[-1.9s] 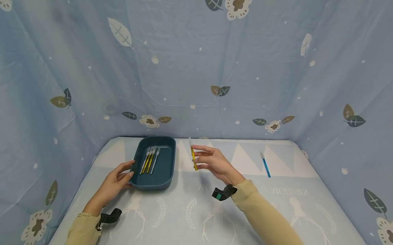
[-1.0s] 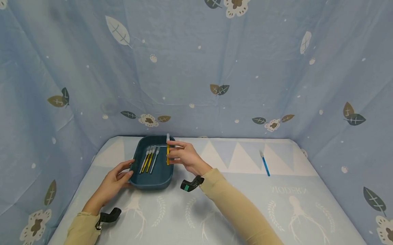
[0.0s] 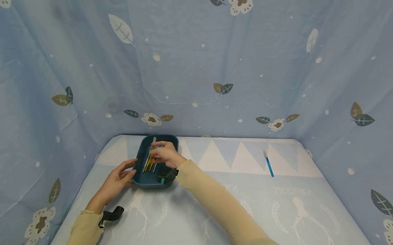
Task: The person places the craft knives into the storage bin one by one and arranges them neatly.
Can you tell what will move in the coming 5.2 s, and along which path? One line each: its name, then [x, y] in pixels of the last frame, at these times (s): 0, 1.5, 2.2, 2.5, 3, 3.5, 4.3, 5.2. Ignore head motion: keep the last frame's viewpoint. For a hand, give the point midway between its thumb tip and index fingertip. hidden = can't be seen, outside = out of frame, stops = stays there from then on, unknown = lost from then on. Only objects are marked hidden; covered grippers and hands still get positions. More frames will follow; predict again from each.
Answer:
yellow craft knife: [152, 150] [146, 160] stops
right hand: [148, 150] [142, 155] [141, 153] [140, 151] [144, 147] [157, 151] [185, 169] [225, 174]

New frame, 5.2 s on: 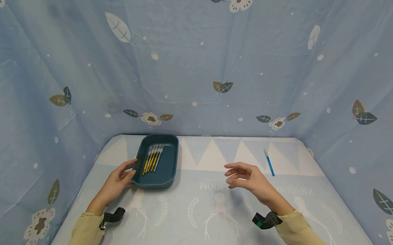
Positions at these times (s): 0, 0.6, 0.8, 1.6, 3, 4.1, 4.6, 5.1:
right hand: [225, 173] [251, 165] [257, 163] [271, 160] [269, 166] stops

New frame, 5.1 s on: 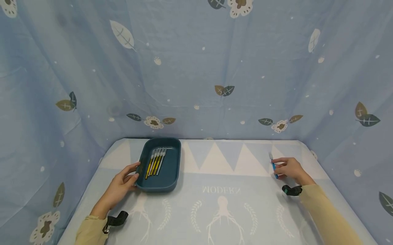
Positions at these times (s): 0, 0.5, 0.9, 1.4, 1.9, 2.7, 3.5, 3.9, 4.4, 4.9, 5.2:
blue craft knife: [274, 165] [274, 166] [272, 164] [260, 158] [244, 153] [213, 148] [175, 149] [163, 152] [156, 154] [153, 154] [153, 155]
right hand: [272, 167] [273, 167] [272, 165] [258, 157] [243, 154] [211, 149] [173, 150] [160, 152] [152, 155] [148, 156] [148, 157]

